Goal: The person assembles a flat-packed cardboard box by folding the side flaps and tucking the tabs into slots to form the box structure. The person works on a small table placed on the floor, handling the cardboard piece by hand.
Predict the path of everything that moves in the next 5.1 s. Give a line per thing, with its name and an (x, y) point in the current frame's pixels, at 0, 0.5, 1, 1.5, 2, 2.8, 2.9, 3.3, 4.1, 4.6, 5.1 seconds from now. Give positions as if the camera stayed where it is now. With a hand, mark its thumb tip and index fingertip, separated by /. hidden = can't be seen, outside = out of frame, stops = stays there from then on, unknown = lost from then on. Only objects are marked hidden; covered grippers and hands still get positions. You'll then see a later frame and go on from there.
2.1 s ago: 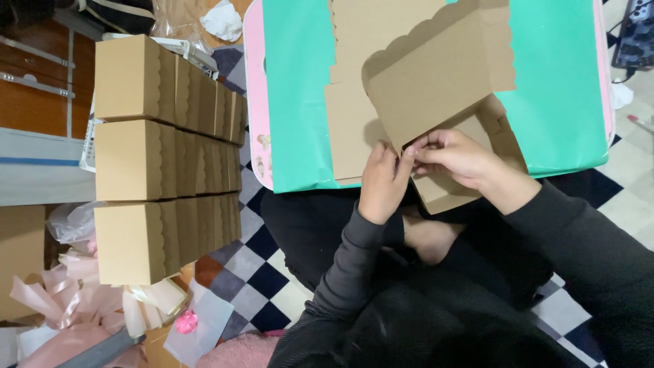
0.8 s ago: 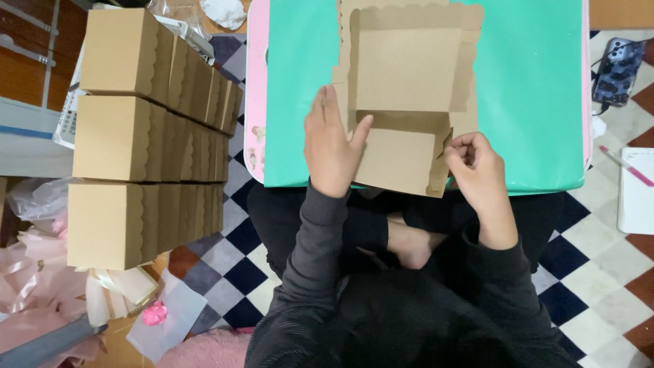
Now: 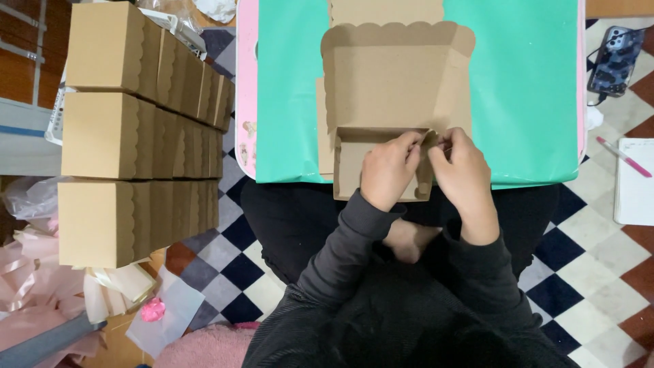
brown cardboard box with scalloped lid: (388, 121) (388, 121) (389, 122) (398, 127) (398, 124) (402, 121) (404, 124) (407, 126) (417, 111) (423, 106) (424, 108)
left hand: (416, 148)/(419, 141) (418, 146)/(422, 135) (420, 150)/(422, 139) (425, 151)/(428, 148) (427, 153)/(426, 153) (428, 155)/(431, 157) (429, 155)/(434, 157) (430, 156)/(427, 168) (436, 202)/(421, 181) (402, 181)/(405, 174) (413, 187)/(407, 189)
right hand: (437, 149)/(440, 145) (442, 145)/(440, 152) (429, 146)/(434, 157) (430, 157)/(438, 161) (454, 153)/(461, 164) (446, 130)/(440, 149) (449, 131)/(442, 150) (456, 141)/(441, 153) (440, 144)/(442, 157) (444, 147)/(443, 154) (436, 157)/(434, 168)

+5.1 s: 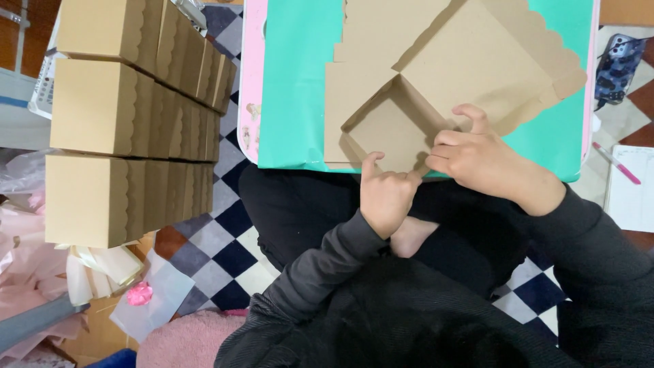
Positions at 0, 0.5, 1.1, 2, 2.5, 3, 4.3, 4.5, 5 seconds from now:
brown cardboard box with scalloped lid: (433, 98) (428, 94) (429, 92) (422, 121) (417, 108) (421, 114) (430, 151) (429, 151) (432, 158)
left hand: (415, 178)/(410, 180) (417, 177)/(409, 179) (382, 85)/(372, 77) (377, 140)/(348, 97) (353, 105)/(339, 74) (370, 86)/(375, 69) (392, 116)/(392, 100) (391, 114)/(390, 100) (405, 114)/(396, 127)
right hand: (442, 149)/(438, 160) (448, 146)/(441, 153) (453, 135)/(457, 165) (461, 146)/(468, 118) (486, 106)/(508, 70) (490, 76)/(492, 52) (542, 91)/(530, 73) (545, 107)/(523, 82) (495, 100)/(511, 105)

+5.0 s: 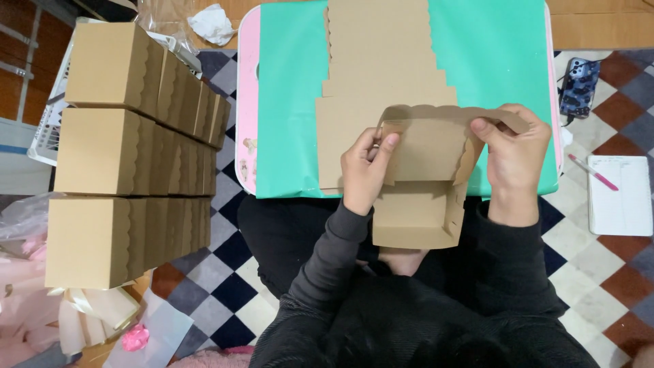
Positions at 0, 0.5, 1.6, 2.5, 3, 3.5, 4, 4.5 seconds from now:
brown cardboard box with scalloped lid: (423, 176) (426, 146) (403, 126) (415, 131) (416, 128) (412, 135) (414, 136) (423, 133)
left hand: (395, 136)/(388, 149) (396, 129)/(360, 99) (367, 105)/(368, 77) (394, 105)/(395, 100) (396, 108)/(393, 101) (395, 112)/(391, 111) (396, 115)/(390, 114) (399, 110)/(384, 99)
right hand: (474, 120)/(490, 123) (458, 122)/(468, 116) (388, 71)/(385, 68) (412, 112)/(418, 108) (419, 114)/(417, 115) (410, 121)/(416, 113) (410, 122)/(417, 114) (411, 117)/(416, 108)

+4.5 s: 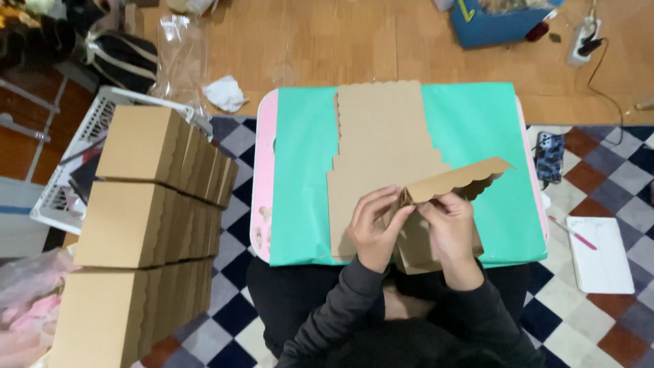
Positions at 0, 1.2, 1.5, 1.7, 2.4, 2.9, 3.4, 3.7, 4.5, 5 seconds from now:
brown cardboard box with scalloped lid: (429, 220) (452, 220) (427, 221) (428, 224) (434, 220) (403, 217) (407, 215) (405, 214) (404, 215) (405, 208)
left hand: (410, 204)/(398, 196) (410, 201)/(395, 196) (374, 182)/(379, 176) (373, 181)/(393, 170) (426, 204)/(446, 182) (480, 212)/(467, 207) (478, 198)/(472, 197) (481, 190)/(474, 192) (457, 217)/(455, 215) (456, 223)/(454, 218)
right hand: (415, 201)/(419, 193) (407, 193)/(408, 191) (409, 221)/(404, 215) (489, 224)/(515, 207) (473, 204)/(487, 186) (463, 209)/(474, 196) (465, 205)/(470, 197) (470, 206)/(476, 195) (474, 212)/(473, 210) (463, 215)/(467, 214)

